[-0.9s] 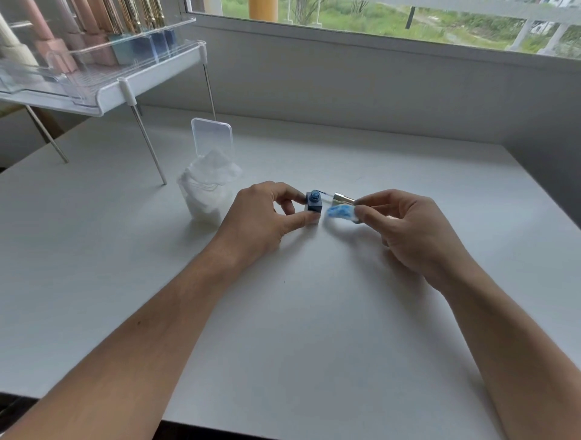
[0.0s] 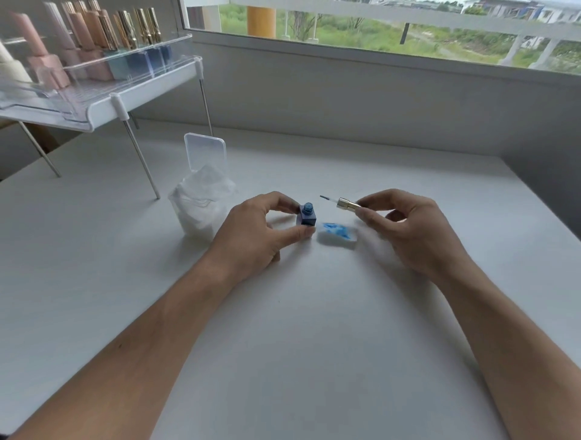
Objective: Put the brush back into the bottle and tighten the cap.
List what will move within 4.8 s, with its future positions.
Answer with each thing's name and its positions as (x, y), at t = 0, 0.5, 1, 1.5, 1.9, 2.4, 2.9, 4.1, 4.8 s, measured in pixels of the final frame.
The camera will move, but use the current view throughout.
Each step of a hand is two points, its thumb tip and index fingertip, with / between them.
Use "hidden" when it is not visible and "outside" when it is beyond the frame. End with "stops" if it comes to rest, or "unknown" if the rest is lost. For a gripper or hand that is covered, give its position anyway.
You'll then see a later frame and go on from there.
dark blue nail polish bottle: (308, 217) (304, 212) (304, 215) (310, 220) (314, 225) (309, 224) (309, 224) (318, 226) (331, 239)
gold nail polish cap with brush: (349, 206) (360, 199) (353, 207) (341, 214) (339, 221) (335, 221) (336, 219) stops
left hand: (311, 229)/(301, 215) (307, 223)/(299, 207) (307, 225)/(301, 208) (310, 235)/(309, 214) (312, 240)/(314, 219) (307, 239)/(310, 218) (308, 238)/(308, 218) (315, 239)/(316, 218) (314, 241)/(317, 232)
right hand: (362, 209)/(361, 207) (372, 211)/(373, 201) (365, 219)/(366, 207) (352, 226)/(353, 213) (347, 208)/(362, 236) (354, 223)/(358, 224) (358, 228)/(361, 208) (359, 224)/(358, 211) (342, 222)/(352, 216)

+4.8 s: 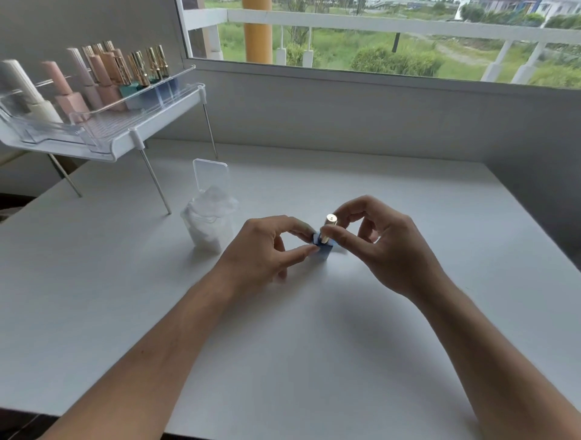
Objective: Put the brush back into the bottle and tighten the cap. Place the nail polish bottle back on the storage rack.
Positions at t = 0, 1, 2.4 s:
dark blue nail polish bottle: (323, 247) (197, 93) (108, 100)
gold nail polish cap with brush: (329, 227) (204, 54) (101, 74)
left hand: (309, 249)/(311, 241) (119, 70)/(136, 75) (47, 108)/(52, 101)
right hand: (332, 232)/(341, 226) (211, 102)/(215, 90) (110, 82)/(119, 71)

